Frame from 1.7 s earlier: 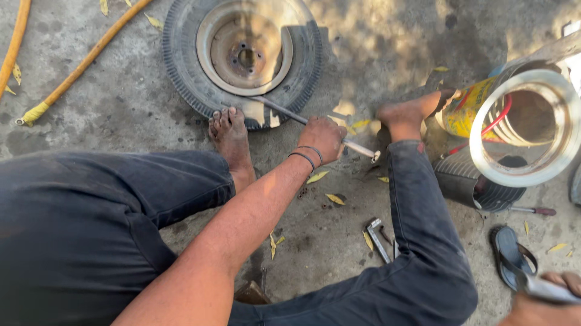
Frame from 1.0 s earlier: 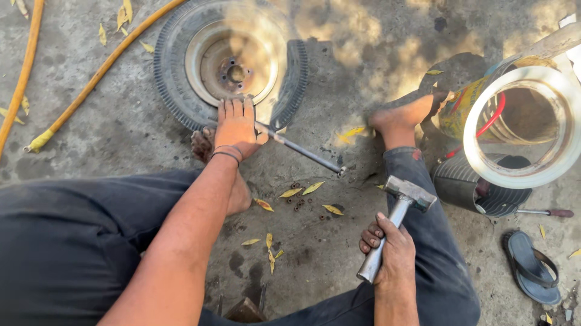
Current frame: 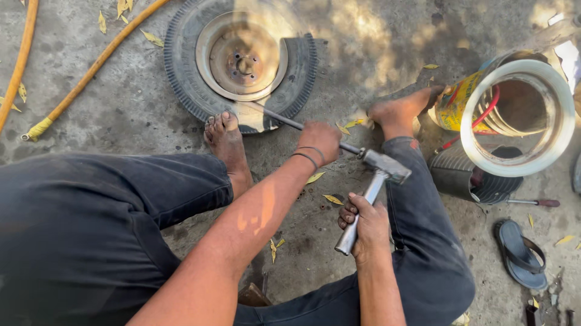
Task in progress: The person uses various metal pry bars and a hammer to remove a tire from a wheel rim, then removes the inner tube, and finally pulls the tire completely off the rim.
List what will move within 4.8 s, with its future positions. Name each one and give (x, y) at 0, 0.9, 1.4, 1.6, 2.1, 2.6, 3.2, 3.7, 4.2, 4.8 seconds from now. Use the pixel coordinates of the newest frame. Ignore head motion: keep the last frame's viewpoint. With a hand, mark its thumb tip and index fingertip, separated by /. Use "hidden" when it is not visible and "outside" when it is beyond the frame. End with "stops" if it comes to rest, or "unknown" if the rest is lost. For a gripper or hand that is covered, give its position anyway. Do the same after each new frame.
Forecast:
small black tire: (241, 58) (241, 58) (241, 58) (241, 58) (241, 58) (241, 58) (241, 62) (237, 65) (269, 79) (262, 93)
steel-handled hammer: (372, 192) (337, 203) (365, 231) (394, 228) (396, 227) (394, 229) (381, 225) (342, 216) (352, 212) (350, 208)
dark metal pry bar: (309, 130) (286, 130) (264, 146) (266, 143) (321, 220) (297, 245) (312, 242) stops
beige wheel rim ring: (241, 56) (241, 56) (241, 56) (241, 56) (241, 56) (242, 59) (243, 62) (244, 59) (266, 60) (302, 102)
rusty wheel hub drum: (243, 65) (243, 65) (243, 65) (243, 65) hidden hidden (238, 59) (231, 72) (248, 63) (279, 93)
left hand: (333, 145)/(333, 143) (319, 150)/(323, 151) (288, 186)/(288, 179) (294, 171)/(294, 170) (350, 244)/(349, 238) (329, 218)/(321, 212) (283, 140)/(286, 133) (269, 139)/(273, 88) (320, 97)/(300, 52) (249, 26)/(271, 44)
right hand: (357, 194)/(363, 197) (327, 212)/(326, 213) (355, 247)/(354, 241) (381, 234)/(380, 232) (393, 232)/(390, 231) (387, 235)/(384, 231) (369, 229)/(368, 230) (334, 233)/(331, 230) (341, 215)/(340, 218) (340, 210)/(339, 212)

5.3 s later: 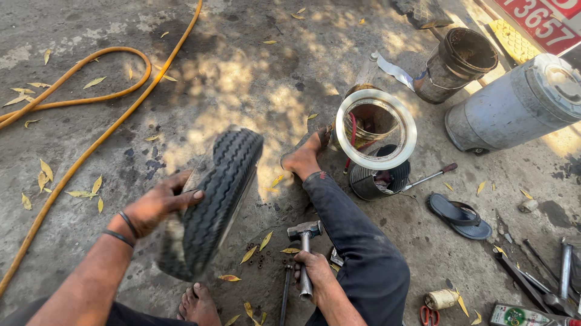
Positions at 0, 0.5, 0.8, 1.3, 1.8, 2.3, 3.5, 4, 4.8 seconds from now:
small black tire: (211, 203) (238, 167) (240, 160) (223, 186) (205, 182) (195, 183) (190, 190) (198, 191) (193, 192)
steel-handled hammer: (305, 250) (301, 255) (300, 254) (309, 243) (369, 189) (296, 200) (280, 215) (256, 203) (277, 201)
beige wheel rim ring: (221, 191) (227, 195) (247, 170) (250, 183) (232, 180) (223, 182) (219, 189) (228, 192) (227, 192)
rusty wheel hub drum: (221, 178) (235, 171) (243, 167) (242, 184) (228, 186) (223, 188) (225, 191) (234, 194) (144, 204)
left hand: (203, 193)/(202, 177) (210, 172)/(202, 135) (248, 113)/(215, 116) (176, 142)/(188, 149) (166, 150)/(186, 160) (158, 155)/(175, 164) (170, 152)/(172, 158) (179, 155)/(183, 163) (194, 153)/(198, 158)
right hand: (296, 255)/(297, 258) (293, 260)/(296, 262) (291, 258)/(293, 260) (301, 251)/(301, 251) (351, 197)/(338, 204) (288, 220)/(295, 228) (273, 236)/(280, 238) (253, 230)/(257, 235) (273, 229)/(277, 233)

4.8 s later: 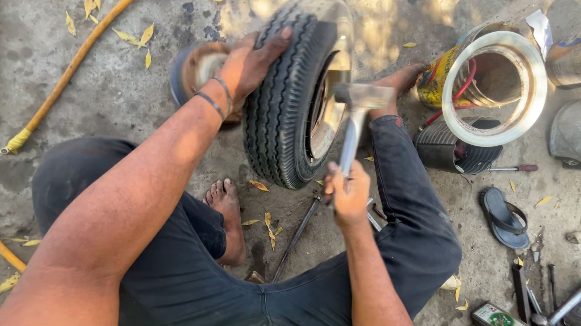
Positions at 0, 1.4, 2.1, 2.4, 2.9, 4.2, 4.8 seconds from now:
small black tire: (295, 92) (394, 126) (389, 130) (377, 125) (380, 123) (370, 115) hidden
steel-handled hammer: (352, 136) (352, 189) stops
beige wheel rim ring: (327, 109) (374, 135) (363, 134) (354, 130) (354, 129) (344, 121) hidden
rusty wheel hub drum: (204, 80) (228, 73) (185, 125) (176, 162) stops
left hand: (285, 37)/(276, 46) (244, 88)/(236, 64) (194, 134)/(186, 119) (199, 94)/(185, 90) (330, 134)/(355, 119) (331, 107)/(334, 93) unknown
right hand: (331, 163)/(333, 169) (442, 168)/(477, 156) (410, 171)/(453, 163) (394, 160)/(443, 154) (386, 163)/(433, 152) (369, 124)/(419, 120) (317, 176)/(323, 181)

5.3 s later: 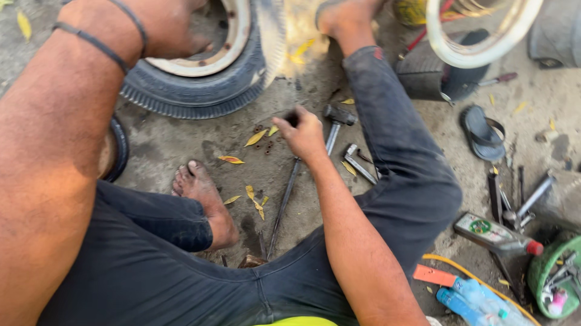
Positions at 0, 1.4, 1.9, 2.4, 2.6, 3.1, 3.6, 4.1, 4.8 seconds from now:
small black tire: hidden (184, 22) (194, 49) (202, 44) (210, 29) (186, 21) (175, 11) (182, 18) (181, 13)
long red-handled screwdriver: (497, 80) (497, 80) (465, 97) (441, 110) (433, 114) (422, 113) (346, 105) (225, 117) (137, 155)
beige wheel rim ring: hidden (177, 11) (180, 37) (197, 36) (214, 22) (188, 14) (179, 1) (186, 7) (186, 4)
right hand: (275, 122)/(285, 123) (355, 197)/(360, 193) (445, 100)/(453, 94) (428, 112)/(437, 105) (418, 130)/(429, 130) (453, 178)/(446, 175) (324, 136)/(323, 145) (308, 143)/(303, 129) (246, 146)/(257, 126)

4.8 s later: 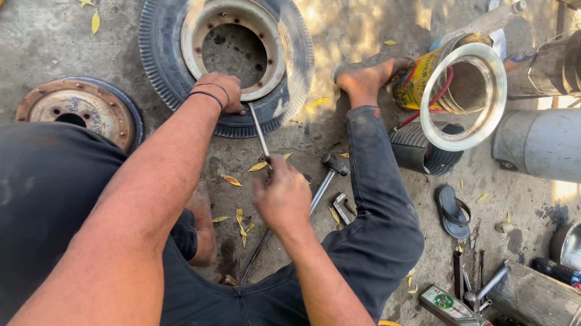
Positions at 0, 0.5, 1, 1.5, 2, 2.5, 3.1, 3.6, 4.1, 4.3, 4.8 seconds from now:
small black tire: (227, 54) (228, 54) (229, 56) (226, 51) (226, 52) (231, 52) (243, 66) (241, 66) (241, 69) (241, 70) (253, 67)
long red-handled screwdriver: (261, 138) (297, 114) (291, 133) (276, 110) (272, 144) (285, 138) (277, 159) (287, 156) (263, 164) (262, 164) (303, 166)
beige wheel rim ring: (233, 49) (235, 52) (234, 48) (233, 47) (232, 50) (235, 47) (249, 63) (246, 61) (246, 67) (246, 69) (259, 64)
left hand: (243, 113)/(231, 94) (269, 114)/(251, 91) (264, 112)/(248, 92) (253, 104)/(239, 93) (243, 108)/(224, 94) (255, 106)/(235, 94) (258, 125)/(242, 107) (256, 124)/(240, 103) (245, 125)/(227, 104) (244, 124)/(227, 104) (269, 126)/(257, 104)
right hand: (258, 170)/(272, 156) (315, 145)/(317, 141) (299, 161)/(308, 158) (264, 122)/(297, 115) (271, 185)/(280, 187) (290, 171)/(297, 169) (280, 186)/(287, 180) (284, 170)/(296, 169) (260, 209)/(267, 207) (265, 205)/(268, 202) (306, 200)/(309, 186)

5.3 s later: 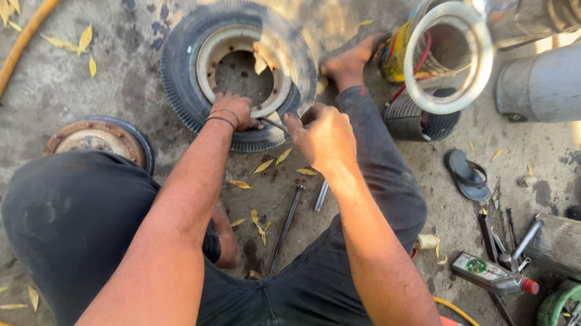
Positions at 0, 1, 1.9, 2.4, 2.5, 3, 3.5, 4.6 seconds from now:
small black tire: (239, 76) (238, 75) (218, 75) (195, 73) (200, 87) (205, 102) (204, 102) (211, 102)
long red-handled screwdriver: (277, 126) (303, 142) (285, 145) (292, 127) (294, 138) (289, 140) (266, 127) (310, 114)
beige wheel rim ring: (243, 72) (241, 71) (222, 71) (196, 68) (201, 82) (206, 97) (203, 97) (9, 101)
left hand: (263, 129)/(247, 111) (249, 140)/(248, 110) (246, 100)/(224, 110) (255, 103)/(246, 94) (254, 122)/(236, 106) (257, 147)/(235, 122) (254, 139)/(234, 115) (101, 100)/(65, 93)
right hand: (288, 126)/(305, 132) (315, 169)/(318, 160) (301, 174)/(300, 157) (317, 155)/(316, 142) (324, 159)/(322, 146) (308, 143)/(308, 139) (266, 149)/(269, 142) (299, 145)/(299, 141)

